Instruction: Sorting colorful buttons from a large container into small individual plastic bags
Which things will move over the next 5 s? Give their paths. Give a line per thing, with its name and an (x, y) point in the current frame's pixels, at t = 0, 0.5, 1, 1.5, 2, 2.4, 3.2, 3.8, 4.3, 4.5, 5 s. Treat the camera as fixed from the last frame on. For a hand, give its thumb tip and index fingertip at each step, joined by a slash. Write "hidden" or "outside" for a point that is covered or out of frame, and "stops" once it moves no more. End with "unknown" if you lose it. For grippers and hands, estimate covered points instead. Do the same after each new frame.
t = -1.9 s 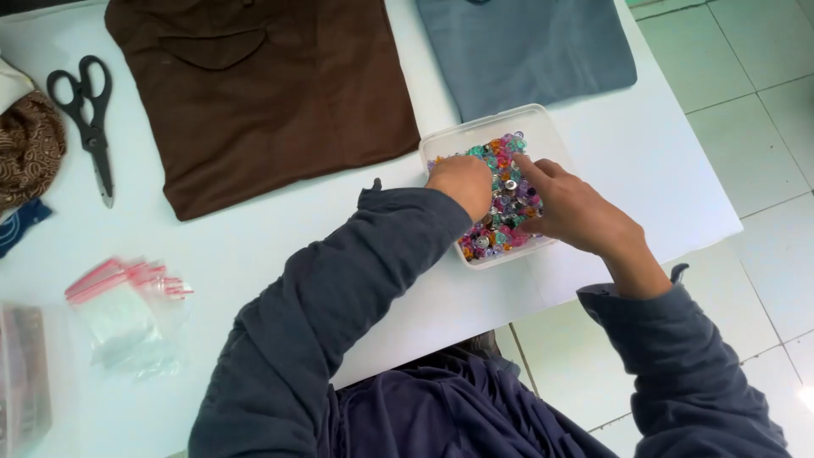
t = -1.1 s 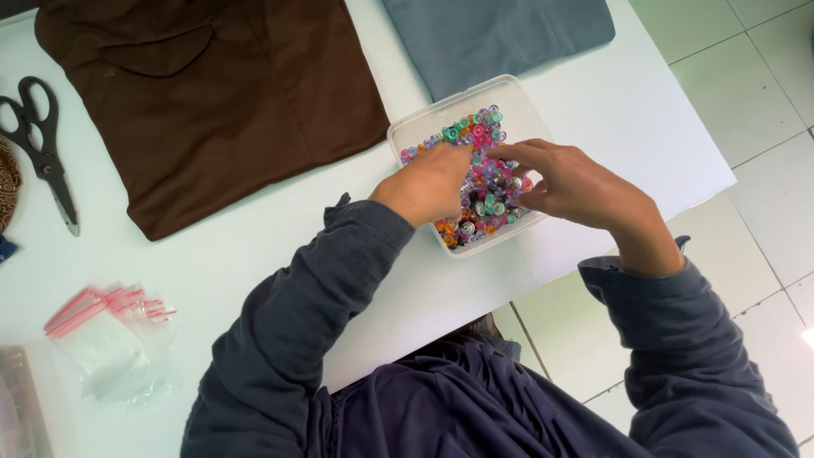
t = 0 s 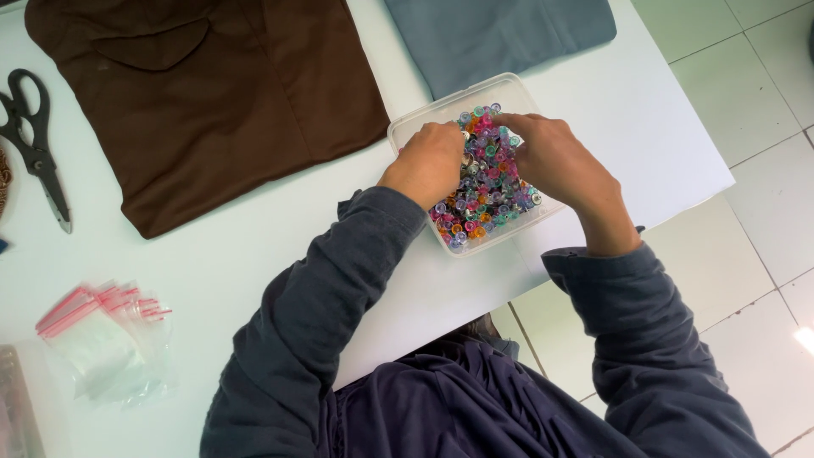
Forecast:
translucent teal button: hidden hidden hidden hidden hidden hidden hidden (368, 197) (311, 219) (318, 219) (325, 223)
handful of colorful buttons: (487, 153) (482, 144) (490, 177) (496, 165) (507, 157) hidden hidden hidden hidden hidden hidden
left hand: (441, 155)/(448, 150) (473, 184)/(465, 126) (444, 188)/(444, 173) (477, 203)/(478, 143) (487, 173)/(502, 161) (490, 168)/(502, 166) (471, 170)/(480, 172) (364, 206)/(363, 181) (315, 229)/(305, 204) (318, 231)/(316, 211) (317, 227)/(318, 202)
right hand: (525, 151)/(500, 122) (510, 158)/(475, 127) (525, 201)/(490, 152) (500, 194)/(479, 144) (509, 165)/(503, 150) (531, 156)/(508, 154) (496, 188)/(485, 178) (367, 202)/(364, 190) (320, 215)/(304, 213) (327, 221)/(321, 216) (327, 226)/(322, 217)

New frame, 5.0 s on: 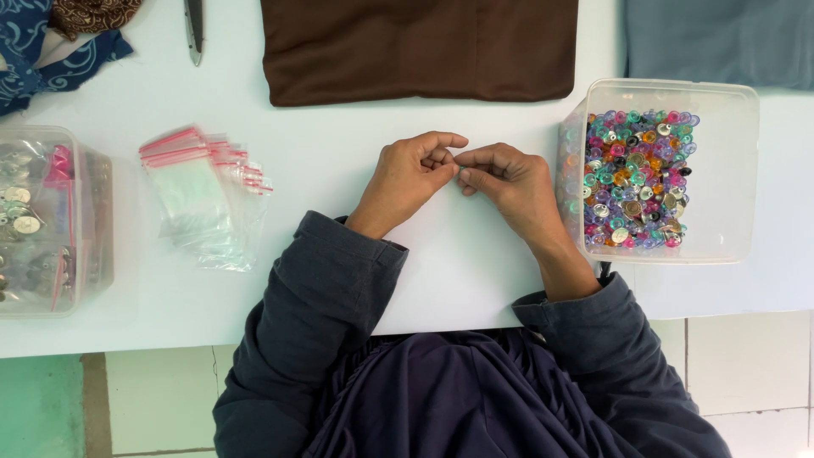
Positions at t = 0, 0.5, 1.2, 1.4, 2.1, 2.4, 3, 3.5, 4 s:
translucent teal button: (457, 168) (450, 172) (436, 180) stops
translucent teal button: hidden hidden hidden hidden hidden (684, 175) (573, 173) (481, 171) (451, 176)
left hand: (451, 170)/(463, 143) (433, 166)/(448, 146) (534, 172)/(555, 161) (626, 184)/(645, 180) (643, 173)/(628, 180) (692, 185)/(688, 166) (572, 193)/(586, 170) (480, 178)/(483, 160) (431, 202)/(431, 174)
right hand: (462, 174)/(460, 162) (453, 175)/(451, 164) (586, 219)/(578, 205) (670, 189)/(659, 174) (646, 181)/(655, 169) (668, 180)/(694, 163) (572, 177)/(576, 167) (488, 167)/(481, 158) (458, 183)/(452, 170)

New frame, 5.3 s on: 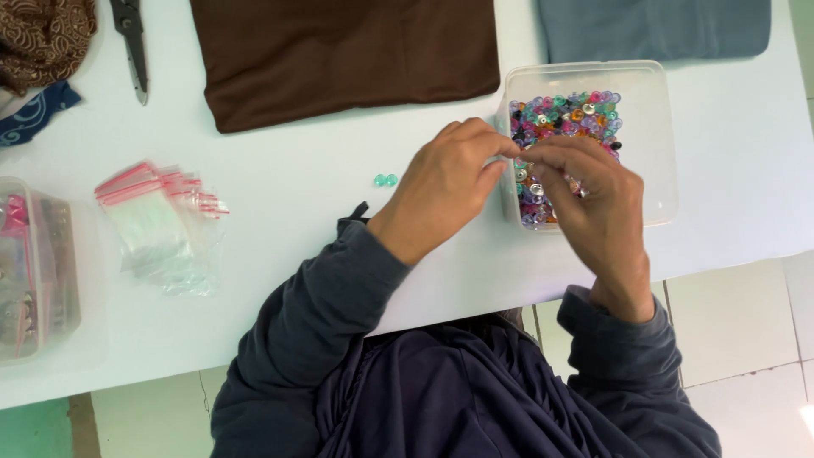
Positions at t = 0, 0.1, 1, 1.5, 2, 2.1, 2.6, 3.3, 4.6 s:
translucent teal button: hidden hidden (572, 131) (578, 139) (576, 138) (571, 138) (448, 159) (388, 174) (384, 175)
left hand: (501, 161)/(513, 151) (529, 160)/(542, 157) (569, 125)/(576, 128) (583, 144)/(589, 124) (577, 139)/(591, 119) (577, 141)/(592, 117) (439, 165)/(448, 132) (379, 194)/(377, 159) (560, 165)/(551, 159)
right hand: (539, 164)/(527, 157) (571, 148)/(552, 142) (578, 136)/(586, 122) (593, 133)/(596, 113) (590, 131)/(601, 105) (581, 132)/(598, 99) (447, 168)/(452, 125) (387, 181)/(368, 150) (596, 163)/(575, 142)

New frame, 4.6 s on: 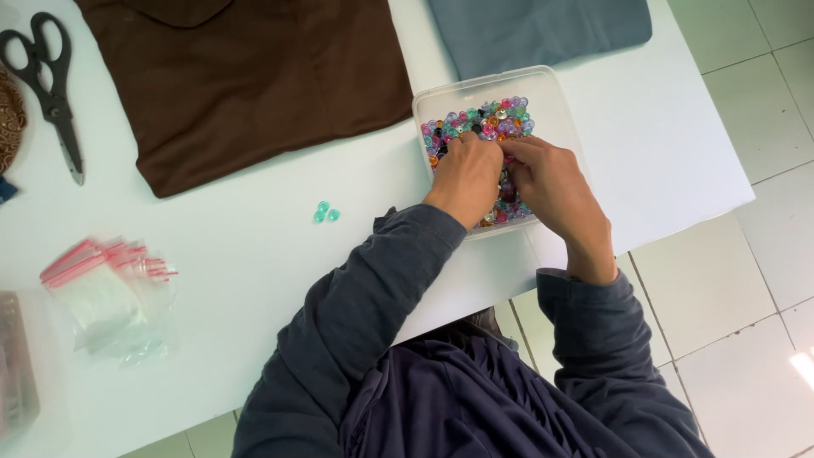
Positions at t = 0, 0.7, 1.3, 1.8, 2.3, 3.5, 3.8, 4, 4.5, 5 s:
translucent teal button: hidden hidden hidden (517, 136) hidden (336, 204) stops
left hand: (489, 169)/(480, 166) (508, 153)/(514, 116) (521, 138)/(519, 100) (511, 134)/(525, 101) (522, 127)/(529, 115) (330, 229)/(322, 198) (332, 226)/(324, 202) (332, 228)/(324, 202) (411, 192)/(419, 180) (476, 200)/(477, 206)
right hand: (513, 163)/(491, 148) (519, 146)/(517, 112) (514, 150)/(529, 84) (523, 139)/(542, 90) (512, 143)/(528, 98) (338, 206)/(334, 199) (338, 206)/(332, 198) (345, 198)/(331, 194) (436, 186)/(419, 179) (505, 206)/(498, 191)

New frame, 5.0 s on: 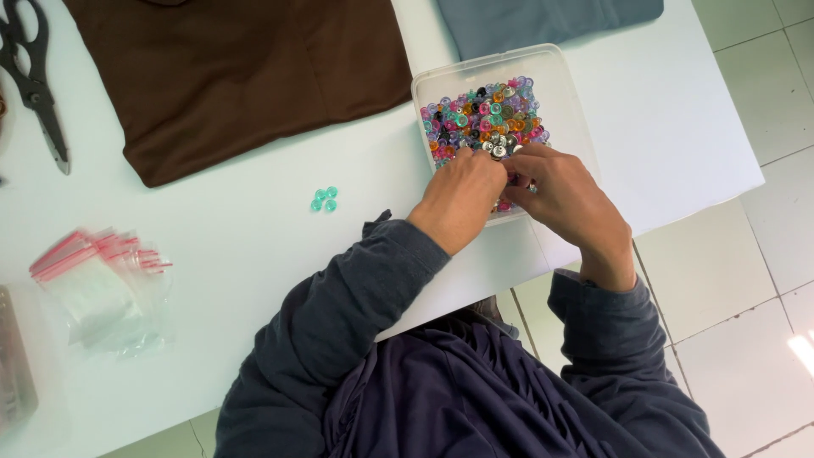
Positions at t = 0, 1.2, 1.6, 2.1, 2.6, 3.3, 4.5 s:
left hand: (479, 185)/(480, 192) (433, 157)/(441, 117) (336, 187)/(326, 147) (322, 222)/(319, 179) (303, 203)/(312, 169) (459, 149)/(465, 156) (494, 154)/(509, 89)
right hand: (509, 192)/(501, 176) (425, 165)/(433, 147) (338, 194)/(337, 183) (355, 209)/(344, 196) (350, 210)/(338, 203) (492, 163)/(485, 150) (501, 135)/(502, 128)

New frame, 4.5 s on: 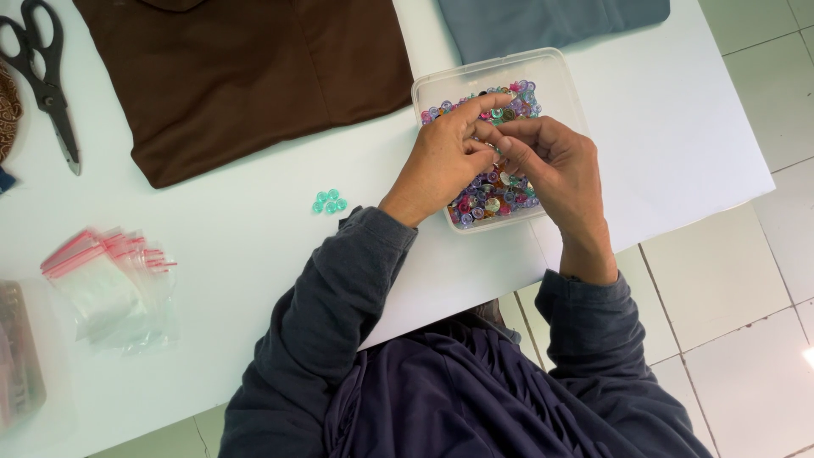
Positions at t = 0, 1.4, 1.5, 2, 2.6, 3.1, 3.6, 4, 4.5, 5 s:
left hand: (491, 157)/(506, 93) (324, 226)/(319, 170) (327, 225)/(323, 171) (329, 220)/(322, 170) (476, 170)/(485, 166) (501, 169)/(498, 148) (497, 167)/(489, 167) (512, 147)/(527, 116) (519, 163)/(523, 133) (520, 156)/(528, 143)
right hand: (497, 139)/(499, 131) (348, 203)/(331, 176) (350, 202)/(333, 173) (352, 201)/(332, 172) (534, 146)/(514, 137) (550, 156)/(517, 128) (519, 170)/(510, 160) (537, 155)/(532, 135) (529, 151)/(517, 146) (532, 153)/(528, 122)

